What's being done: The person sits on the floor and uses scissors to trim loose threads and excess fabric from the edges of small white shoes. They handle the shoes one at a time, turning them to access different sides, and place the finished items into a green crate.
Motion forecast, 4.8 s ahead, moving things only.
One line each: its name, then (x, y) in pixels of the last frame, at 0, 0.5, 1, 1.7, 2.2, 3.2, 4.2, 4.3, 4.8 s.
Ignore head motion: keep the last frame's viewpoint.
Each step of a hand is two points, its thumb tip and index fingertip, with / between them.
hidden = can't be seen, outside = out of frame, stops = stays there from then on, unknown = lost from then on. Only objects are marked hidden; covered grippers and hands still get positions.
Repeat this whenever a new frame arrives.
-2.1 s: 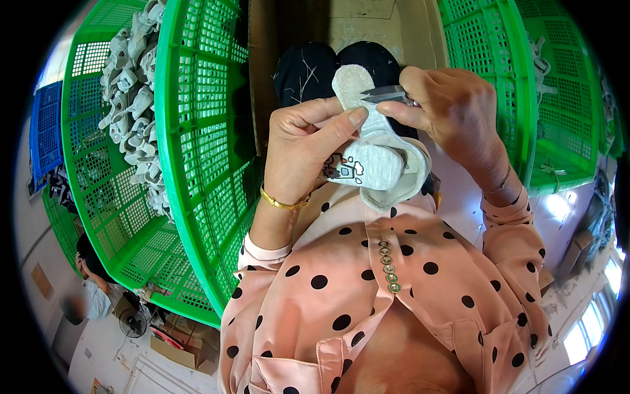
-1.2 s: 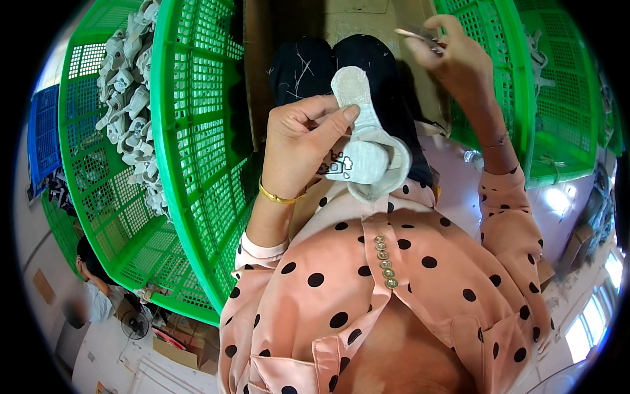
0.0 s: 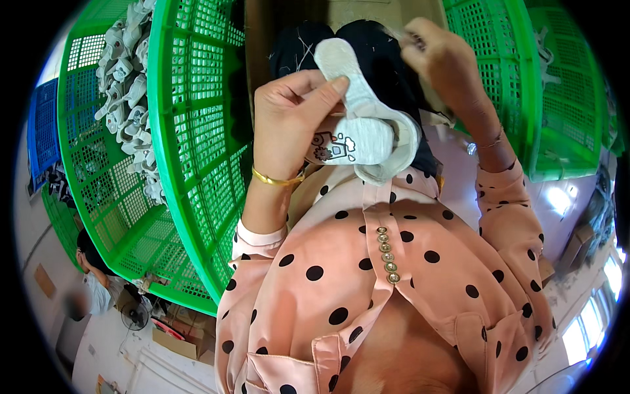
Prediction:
small white shoe with tractor print: (368, 126) (368, 123) (373, 121) (376, 121) (376, 136) (372, 151) stops
small metal thread scissors: (409, 38) (390, 82) (395, 61) (418, 102) (416, 105) (387, 124) (385, 125) (386, 125) (393, 112)
left hand: (344, 83)/(342, 98) (337, 74)/(340, 83) (347, 95)/(349, 91) (335, 92)/(343, 93) (341, 124)/(344, 112) (342, 131)/(347, 123) (342, 129)/(349, 121) (341, 129)/(349, 122) (338, 133)/(347, 133)
right hand: (405, 45)/(410, 40) (372, 97)/(377, 90) (374, 72)/(384, 74) (407, 112)/(410, 91) (402, 116)/(406, 92) (380, 140)/(405, 120) (376, 139)/(402, 124) (375, 139)/(399, 123) (375, 132)/(398, 115)

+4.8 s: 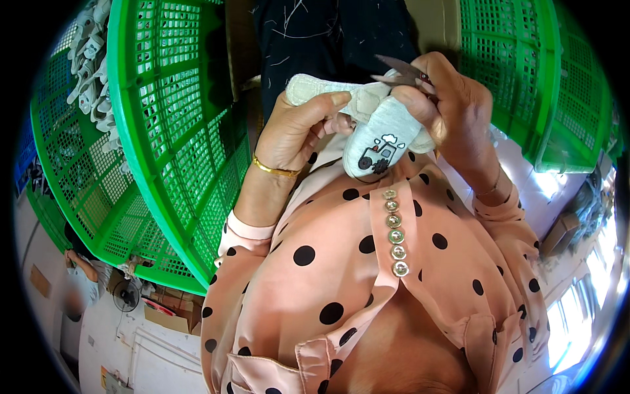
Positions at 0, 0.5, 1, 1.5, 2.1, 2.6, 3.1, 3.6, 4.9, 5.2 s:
small white shoe with tractor print: (379, 125) (376, 127) (378, 128) (381, 132) (383, 95) (393, 94) (381, 103) (377, 102) (392, 99) (389, 96)
small metal thread scissors: (411, 77) (390, 97) (387, 96) (373, 87) (422, 69) (415, 64) (411, 63) (422, 60) (413, 60) (433, 62)
left hand: (335, 96)/(346, 95) (340, 100)/(346, 96) (337, 97)/(346, 101) (343, 103)/(349, 99) (355, 72)/(334, 43) (398, 128)/(392, 103) (386, 87)/(388, 69) (387, 73)/(381, 68) (393, 71)/(397, 67) (380, 65)/(376, 63)
right hand: (386, 98)/(415, 81) (387, 110)/(413, 93) (383, 108)/(419, 100) (389, 88)/(396, 66) (413, 80)/(417, 69) (411, 77)/(420, 76) (408, 76)/(417, 79) (412, 68)/(429, 72) (444, 71)/(444, 73) (425, 83)/(450, 69)

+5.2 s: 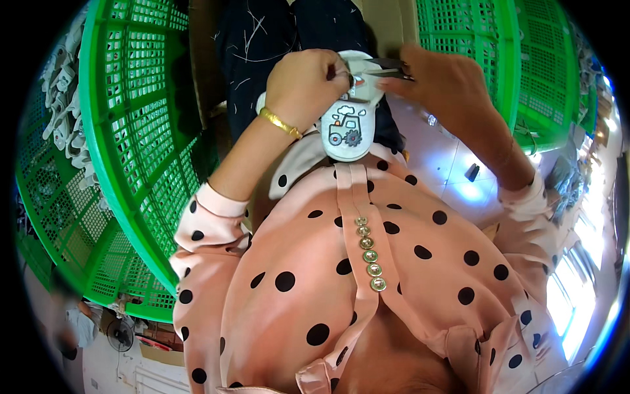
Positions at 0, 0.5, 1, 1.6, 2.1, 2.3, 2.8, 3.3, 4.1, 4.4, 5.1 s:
small white shoe with tractor print: (352, 106) (352, 73) (345, 96) (336, 159) (334, 164) (334, 165) (338, 169) (342, 175) (333, 177) stops
small metal thread scissors: (393, 69) (396, 71) (382, 67) (343, 122) (334, 125) (334, 126) (334, 130) (331, 130) (342, 118) (336, 133) (331, 137)
left hand: (342, 78)/(338, 75) (325, 78)/(320, 75) (324, 69)/(329, 54) (299, 133)/(304, 126) (296, 140)/(307, 131) (296, 142)/(306, 131) (303, 144)/(311, 133) (307, 145)/(314, 135) (299, 148)/(307, 142) (293, 150)/(302, 142) (295, 152)/(303, 144)
right hand: (387, 89)/(410, 73) (377, 76)/(385, 65) (364, 72)/(361, 57) (333, 140)/(359, 117) (328, 138)/(363, 124) (329, 138)/(362, 124) (334, 140)/(362, 126) (330, 142)/(329, 122) (327, 144)/(337, 112) (330, 146)/(367, 130) (327, 149)/(364, 136)

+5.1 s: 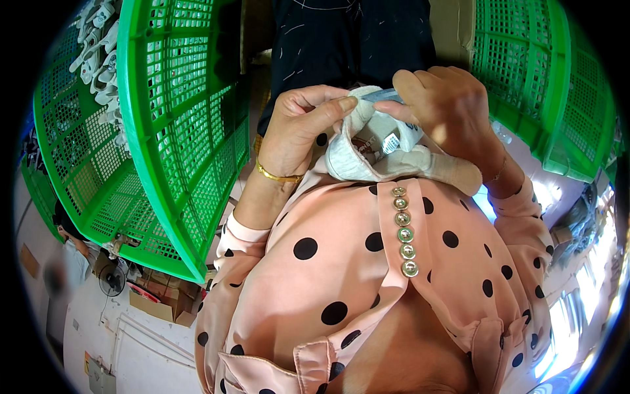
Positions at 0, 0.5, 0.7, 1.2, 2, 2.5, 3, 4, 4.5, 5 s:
small white shoe with tractor print: (380, 141) (383, 144) (383, 142) (383, 140) (382, 137) (380, 135) (381, 136) (385, 99) (374, 64) (377, 63)
small metal thread scissors: (387, 97) (386, 101) (373, 70) (379, 90) (390, 78) (393, 87) (389, 88) (406, 63) (398, 67) (395, 70)
left hand: (345, 104)/(355, 99) (349, 104)/(361, 98) (347, 107)/(358, 100) (347, 99)/(357, 92) (344, 97)/(355, 94) (342, 95)/(352, 93) (343, 97)/(354, 94) (349, 81)/(353, 69) (357, 93)/(360, 76) (359, 76)/(367, 63)
right hand: (381, 108)/(422, 103) (374, 110)/(379, 83) (383, 77)/(388, 59) (374, 106)/(378, 87) (377, 100)/(421, 78) (382, 98)/(429, 93) (379, 99)/(425, 96) (386, 68)/(396, 64) (382, 81)/(388, 91) (378, 82)/(385, 91)

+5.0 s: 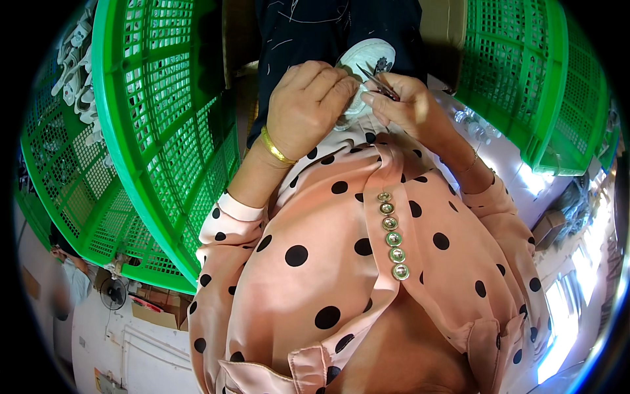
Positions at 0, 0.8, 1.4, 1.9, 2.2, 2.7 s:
small white shoe with tractor print: (362, 79) (366, 79) (353, 80) (351, 86) (349, 87) (342, 85)
small metal thread scissors: (381, 85) (380, 82) (370, 100) (353, 70) (346, 71) (352, 102)
left hand: (345, 92)/(353, 81) (342, 83)/(341, 78) (311, 68)/(315, 70) (310, 72)/(314, 72) (310, 71)/(314, 72) (246, 22)/(223, 7)
right hand: (364, 99)/(371, 105) (375, 96)/(409, 80) (361, 114)/(355, 78) (353, 82)/(384, 67) (348, 80)/(376, 67) (364, 89)/(357, 75)

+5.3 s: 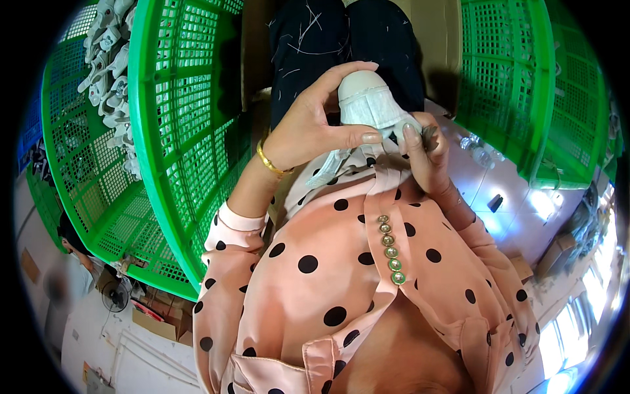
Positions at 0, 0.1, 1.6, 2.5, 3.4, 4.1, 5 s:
small white shoe with tractor print: (368, 110) (367, 113) (370, 116) (429, 11) outside (436, 27) hidden
small metal thread scissors: (429, 138) (429, 138) (403, 118) (487, 28) (557, 33) (532, 56) (493, 53)
left hand: (377, 145)/(372, 71) (379, 146)/(373, 70) (370, 140)/(375, 125) (403, 68)/(441, 41) (438, 64)/(490, 62) (384, 98)/(410, 84) (188, 108)/(185, 106)
right hand: (401, 131)/(401, 130) (402, 129)/(400, 128) (393, 113)/(394, 125) (470, 19)/(465, 34) (532, 5)/(525, 26) (510, 38)/(497, 41) (505, 34)/(470, 25)

